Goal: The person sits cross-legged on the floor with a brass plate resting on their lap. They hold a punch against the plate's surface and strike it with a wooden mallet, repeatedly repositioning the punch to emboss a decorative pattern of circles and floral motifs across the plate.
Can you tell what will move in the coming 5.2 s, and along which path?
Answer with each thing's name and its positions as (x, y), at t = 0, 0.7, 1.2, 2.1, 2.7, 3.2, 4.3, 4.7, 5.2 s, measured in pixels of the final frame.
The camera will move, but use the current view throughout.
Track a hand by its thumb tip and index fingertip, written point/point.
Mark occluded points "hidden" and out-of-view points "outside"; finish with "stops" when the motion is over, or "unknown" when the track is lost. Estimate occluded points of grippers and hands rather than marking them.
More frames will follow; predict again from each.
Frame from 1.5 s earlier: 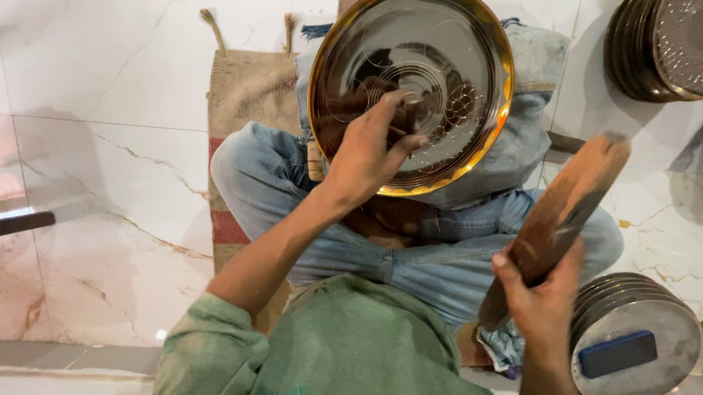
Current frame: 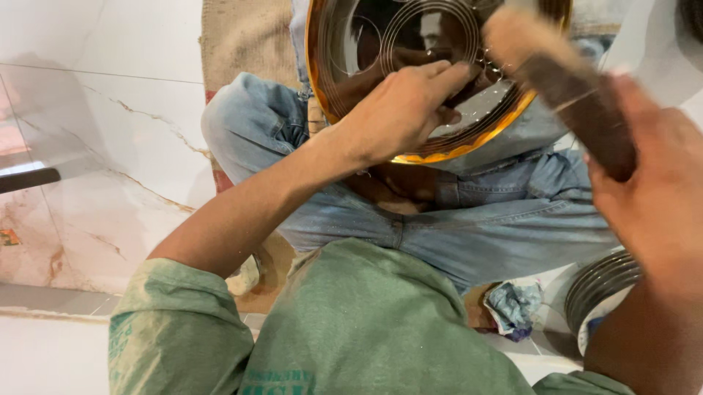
wooden mallet: (571, 99) (548, 151) (625, 190) (586, 215) (582, 82) (647, 130) (557, 161) (592, 80) (663, 107)
metal punch: (467, 86) (472, 112) (506, 53) (502, 121) (443, 57) (484, 63) (491, 101) (435, 65) (449, 60)
left hand: (457, 116)/(474, 74) (457, 138)/(488, 102) (487, 85)/(526, 24) (478, 120)/(508, 113) (453, 82)/(456, 42) (463, 86)/(486, 43) (468, 111)/(508, 97) (437, 92)/(440, 54) (446, 84)/(452, 43)
right hand: (582, 155)/(653, 75) (541, 197)/(619, 143) (525, 227)/(644, 189) (493, 239)/(580, 211) (614, 147)/(646, 96) (569, 181)/(612, 156) (530, 226)/(591, 183) (595, 144)/(616, 100) (586, 162)/(613, 147)

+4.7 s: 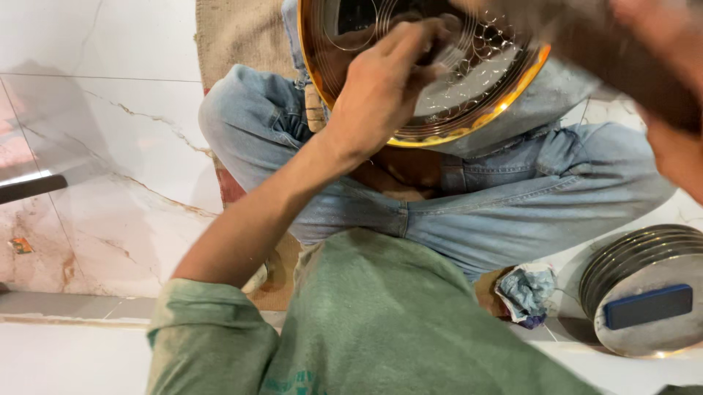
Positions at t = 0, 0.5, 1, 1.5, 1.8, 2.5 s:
wooden mallet: (604, 49) (684, 73) (656, 112) (555, 199) (582, 142) (657, 70)
metal punch: (435, 42) (450, 35) (486, 60) (491, 115) (491, 85) (426, 53)
left hand: (438, 71)/(439, 29) (447, 62)/(452, 16) (469, 83)/(499, 41) (471, 121)/(503, 107) (467, 104)/(504, 76) (433, 79)/(429, 40)
right hand: (610, 118)/(631, 70) (601, 138)/(630, 120) (601, 171)/(657, 130) (488, 232)/(575, 199) (546, 200)/(637, 153) (608, 117)/(633, 96)

